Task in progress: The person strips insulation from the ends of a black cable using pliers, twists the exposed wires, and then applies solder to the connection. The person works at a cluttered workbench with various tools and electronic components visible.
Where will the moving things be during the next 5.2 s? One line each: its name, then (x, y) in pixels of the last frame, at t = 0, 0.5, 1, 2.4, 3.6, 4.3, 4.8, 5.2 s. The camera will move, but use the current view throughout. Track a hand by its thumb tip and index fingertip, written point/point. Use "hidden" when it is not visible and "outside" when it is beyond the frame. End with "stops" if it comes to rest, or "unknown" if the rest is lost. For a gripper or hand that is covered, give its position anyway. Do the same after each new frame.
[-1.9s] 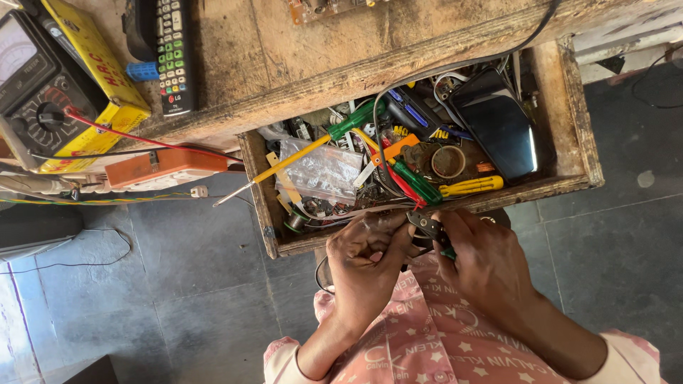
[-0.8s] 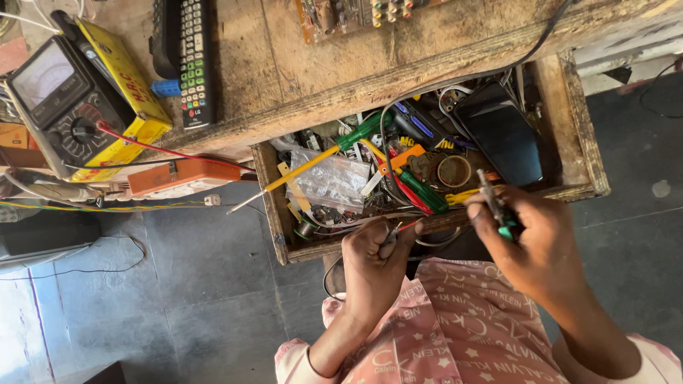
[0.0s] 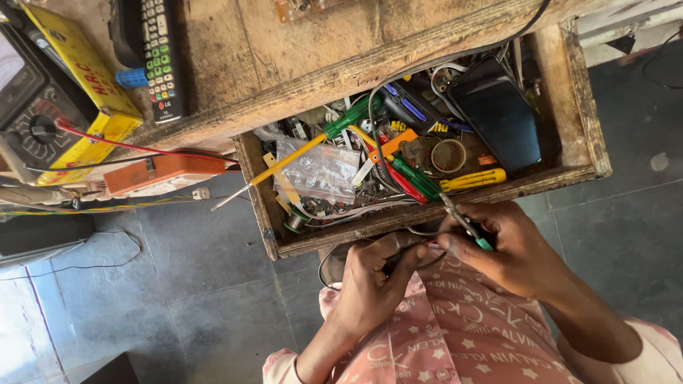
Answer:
green-handled wire stripper pliers: (467, 226) (437, 199) (437, 192) (466, 222) (502, 210) (486, 222) (476, 214) (474, 213)
black cable with red and white inner wires: (406, 250) (374, 215) (374, 194) (412, 207) (430, 216) (406, 207) (410, 210) (413, 210)
left hand: (422, 248)/(419, 248) (390, 213)/(380, 215) (395, 188)/(381, 196) (429, 215)/(428, 229) (444, 221)/(435, 219) (447, 198)/(445, 191) (449, 200)/(446, 188) (451, 200)/(451, 191)
right hand: (445, 245)/(447, 244) (433, 209)/(446, 198) (428, 204)/(439, 173) (440, 237)/(436, 238) (472, 216)/(474, 211) (483, 229)/(490, 215) (471, 233)/(487, 197) (470, 231)/(487, 200)

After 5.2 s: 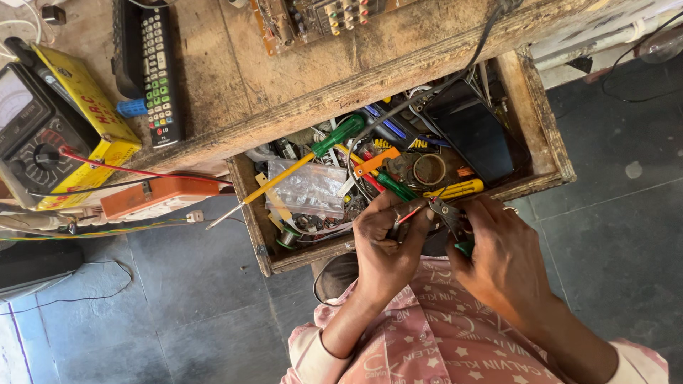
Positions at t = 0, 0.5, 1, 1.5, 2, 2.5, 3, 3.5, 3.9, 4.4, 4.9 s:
green-handled wire stripper pliers: (454, 224) (453, 223) (453, 222) (456, 222) (479, 207) (485, 200) (501, 195) (465, 231) (477, 211) (484, 195) (479, 211)
black cable with red and white inner wires: (396, 224) (395, 223) (393, 224) (399, 219) (405, 235) (405, 224) (387, 220) (383, 211) (395, 215) (403, 216) (383, 216)
left hand: (429, 213)/(428, 205) (428, 215)/(424, 209) (427, 217)/(423, 207) (436, 225)/(417, 213) (436, 222)/(425, 228) (440, 233)/(423, 224) (424, 217)/(421, 219) (416, 207)/(414, 210) (421, 214)/(420, 209) (429, 217)/(419, 225) (414, 210)/(418, 202)
right hand: (451, 242)/(464, 212) (454, 240)/(466, 221) (453, 234)/(464, 210) (451, 229)/(464, 206) (467, 208)/(472, 211) (449, 212)/(447, 214) (466, 200)/(464, 199) (450, 252)/(444, 247) (448, 222)/(445, 214) (451, 205)/(453, 204) (457, 233)/(453, 232)

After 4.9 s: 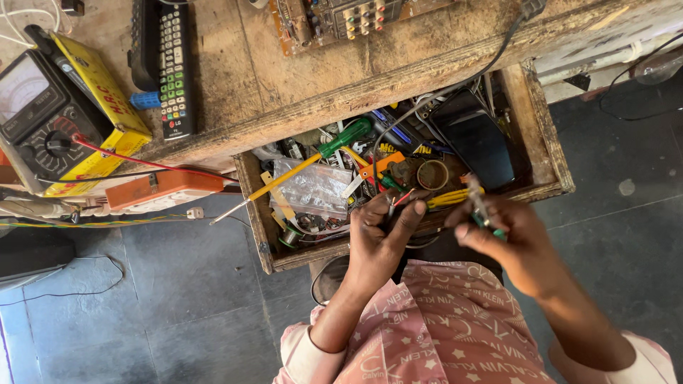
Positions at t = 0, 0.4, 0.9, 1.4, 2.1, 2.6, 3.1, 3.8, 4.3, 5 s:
green-handled wire stripper pliers: (482, 211) (453, 231) (454, 231) (453, 230) (453, 226) (448, 227) (450, 223) (448, 230) (444, 184) (429, 152)
black cable with red and white inner wires: (390, 211) (389, 214) (388, 216) (387, 219) (394, 217) (395, 219) (393, 221) (391, 227) (362, 211) (370, 196)
left hand: (421, 206)/(424, 199) (421, 210)/(426, 197) (421, 212)/(426, 198) (420, 212)/(427, 198) (422, 210)/(425, 194) (422, 213)/(425, 204) (422, 212)/(423, 204) (441, 214)/(405, 242) (412, 211)/(404, 207) (385, 210)/(385, 199)
right hand: (460, 232)/(456, 231) (437, 253)/(435, 246) (439, 252)/(440, 249) (443, 253)/(442, 256) (447, 233)/(458, 221) (444, 234)/(449, 218) (443, 228)/(449, 208) (437, 234)/(440, 224) (442, 197)/(443, 168) (401, 206)/(397, 192)

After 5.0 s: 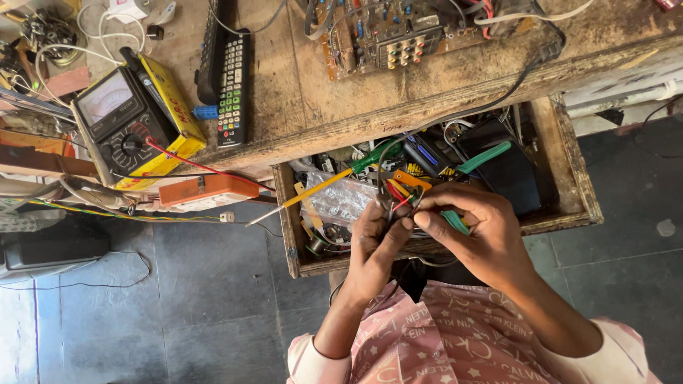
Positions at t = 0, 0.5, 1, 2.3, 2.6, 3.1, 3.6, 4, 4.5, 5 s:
black cable with red and white inner wires: (393, 209) (389, 207) (373, 220) (378, 245) (389, 253) (393, 261) stops
left hand: (405, 224)/(406, 214) (392, 229)/(391, 203) (363, 236)/(358, 227) (369, 253)/(370, 251) (382, 261)/(383, 258) (402, 273)/(397, 265) (397, 268)/(399, 265) (399, 271)/(401, 263) stops
right hand: (422, 220)/(419, 207) (415, 213)/(417, 205) (399, 226)/(394, 218) (397, 254)/(393, 244) (407, 262)/(405, 251) (411, 271)/(408, 258) (412, 266)/(410, 255) (412, 270)/(412, 259) (412, 272)/(410, 269) (419, 273)/(415, 263)

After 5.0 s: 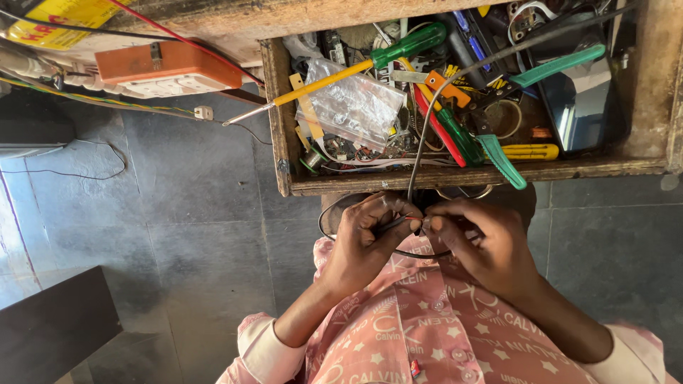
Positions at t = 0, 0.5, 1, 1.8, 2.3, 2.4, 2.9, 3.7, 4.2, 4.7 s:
black cable with red and white inner wires: (412, 209) (630, 283) (511, 252) (402, 211) (405, 212) (405, 212) (408, 211) (399, 209) (399, 207) (381, 209)
left hand: (416, 224)/(418, 216) (610, 306)/(617, 295) (514, 241)/(526, 234) (403, 229)/(405, 221) (406, 231)/(408, 223) (405, 232)/(407, 224) (412, 231)/(412, 226) (402, 229)/(402, 224) (399, 229)/(399, 213) (386, 234)/(389, 232)
right hand: (438, 226)/(434, 213) (439, 240)/(438, 224) (494, 230)/(480, 232) (421, 233)/(423, 226) (430, 234)/(429, 215) (433, 238)/(425, 219) (426, 229)/(422, 238) (425, 230)/(422, 232) (416, 221)/(417, 211) (394, 219)/(393, 213)

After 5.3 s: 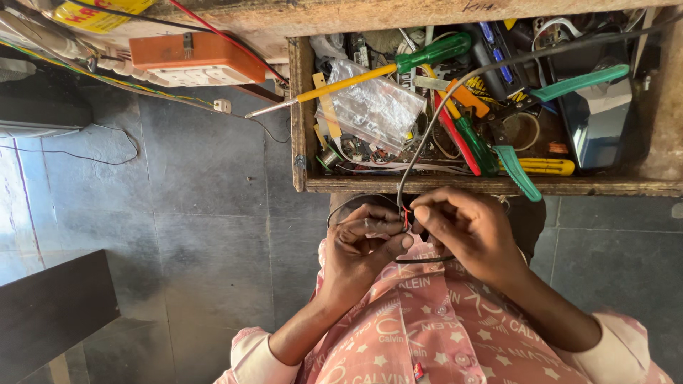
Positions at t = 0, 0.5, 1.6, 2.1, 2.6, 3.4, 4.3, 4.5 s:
left hand: (405, 242)/(405, 230) (396, 228)/(400, 216) (395, 217)/(397, 214) (397, 218)/(397, 213) (399, 221)/(398, 217) (403, 225)/(406, 215) stops
right hand: (421, 216)/(416, 212) (419, 225)/(414, 214) (416, 214)/(417, 203) (416, 218)/(412, 211) (420, 218)/(413, 225) (415, 220)/(412, 231) (426, 227)/(421, 222) (421, 229)/(425, 217)

